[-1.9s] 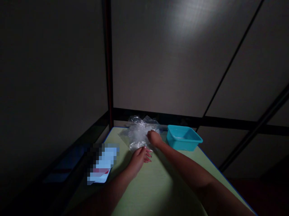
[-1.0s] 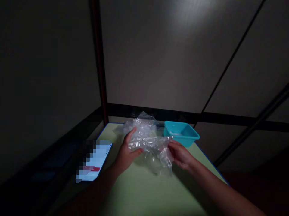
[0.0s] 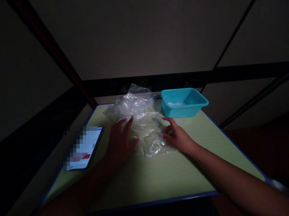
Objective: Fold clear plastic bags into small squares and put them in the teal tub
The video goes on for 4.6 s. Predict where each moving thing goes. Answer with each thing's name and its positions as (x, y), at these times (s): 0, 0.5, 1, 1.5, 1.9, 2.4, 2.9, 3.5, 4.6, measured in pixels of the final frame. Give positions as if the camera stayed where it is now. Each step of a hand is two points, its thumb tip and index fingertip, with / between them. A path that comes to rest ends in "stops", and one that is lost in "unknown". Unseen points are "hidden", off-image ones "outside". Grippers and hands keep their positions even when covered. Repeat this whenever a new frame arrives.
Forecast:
clear plastic bag: (148, 137) (149, 141) (156, 164) (155, 163) (156, 161) (157, 160) stops
left hand: (137, 138)/(132, 119) (146, 154)/(146, 133) (154, 185)/(159, 151) (148, 176)/(144, 133) (148, 180)/(144, 136) (151, 183)/(151, 141) (150, 182)/(152, 143) stops
right hand: (162, 134)/(162, 120) (157, 154)/(150, 135) (158, 154)/(148, 135) (155, 178)/(140, 156) (160, 151)/(154, 133) (166, 159)/(154, 141) (165, 150)/(157, 135) (166, 141)/(162, 130) (162, 125)/(165, 125)

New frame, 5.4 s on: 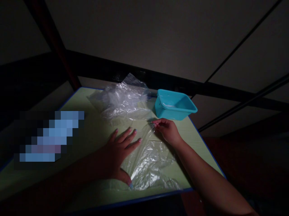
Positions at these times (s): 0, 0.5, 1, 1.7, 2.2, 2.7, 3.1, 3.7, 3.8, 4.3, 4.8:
clear plastic bag: (144, 159) (141, 156) (140, 154) (137, 151) (142, 150) stops
left hand: (134, 179)/(141, 140) (136, 174)/(136, 138) (136, 173)/(134, 136) (132, 176)/(132, 135) (136, 180)/(145, 143) (134, 183)/(144, 144) (134, 185)/(144, 144) (135, 184)/(144, 144) stops
right hand: (152, 124)/(153, 124) (143, 166)/(134, 142) (144, 146)/(138, 130) (149, 155)/(148, 132) (162, 132)/(161, 132) (157, 134)/(162, 133) (155, 130)/(153, 127) (151, 127)/(159, 128) (153, 128)/(159, 129) (159, 128)/(163, 128) (158, 136)/(155, 128)

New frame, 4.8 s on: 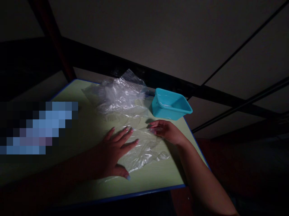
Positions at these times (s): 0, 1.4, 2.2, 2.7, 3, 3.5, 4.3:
clear plastic bag: (136, 147) (137, 146) (134, 147) (141, 143) (140, 143) (143, 143) (141, 145)
right hand: (152, 134)/(151, 126) (151, 127)/(150, 116) (142, 144)/(142, 125) (146, 149)/(143, 136) (138, 163)/(144, 154) (161, 173)/(162, 168) (146, 184)/(160, 159)

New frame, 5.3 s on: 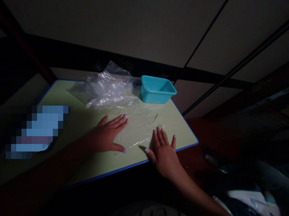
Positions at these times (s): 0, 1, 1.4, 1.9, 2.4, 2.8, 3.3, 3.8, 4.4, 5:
left hand: (126, 151)/(128, 121) (126, 151)/(128, 122) (125, 151)/(128, 122) (124, 152)/(127, 123) (126, 153)/(128, 122) (124, 156)/(128, 122) (125, 155)/(128, 121) (130, 139)/(126, 113) (128, 151)/(124, 118) (128, 152)/(124, 118)
right hand: (145, 149)/(154, 131) (145, 146)/(155, 130) (140, 143)/(146, 126) (113, 146)/(122, 124) (152, 133)/(155, 119) (134, 139)/(137, 119) (140, 136)/(140, 120) (140, 135)/(139, 118) (144, 135)/(139, 121) (135, 145)/(130, 125)

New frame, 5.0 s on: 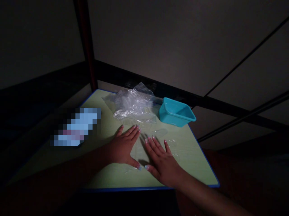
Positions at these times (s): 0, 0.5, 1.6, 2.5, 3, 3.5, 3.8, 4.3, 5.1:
left hand: (140, 170)/(142, 132) (140, 169)/(141, 132) (131, 136)/(128, 133) (131, 132)/(133, 127) (132, 131)/(134, 127) (133, 132)/(133, 130) (130, 130)/(131, 127) (138, 169)/(148, 142) (133, 172)/(146, 140)
right hand: (148, 164)/(147, 141) (169, 161)/(165, 145) (152, 140)/(155, 140) (154, 130)/(150, 125) (159, 125)/(154, 124) (161, 124)/(158, 120) (156, 128)/(155, 121) (160, 135)/(157, 134) (166, 175)/(162, 172)

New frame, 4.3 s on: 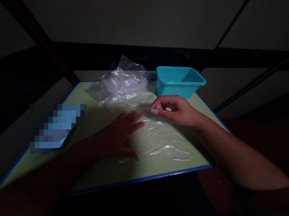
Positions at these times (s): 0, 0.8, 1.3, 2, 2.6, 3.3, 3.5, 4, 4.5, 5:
clear plastic bag: (149, 133) (145, 136) (140, 136) (138, 136) (140, 135) (141, 133) (141, 132) (141, 131) (142, 128) (145, 129)
left hand: (138, 158)/(146, 126) (133, 161)/(144, 124) (128, 157)/(138, 120) (132, 149)/(138, 120) (142, 142)/(135, 138) (141, 161)/(144, 146) (140, 167)/(150, 150) (142, 166)/(147, 151) (144, 147)/(140, 111) (142, 152)/(139, 119)
right hand: (153, 112)/(151, 113) (173, 159)/(166, 156) (172, 169)/(159, 160) (154, 155)/(158, 157) (147, 134)/(150, 137) (152, 129)/(151, 130) (156, 126)/(153, 126) (148, 127)/(143, 113) (146, 130)/(139, 112) (157, 124)/(146, 109)

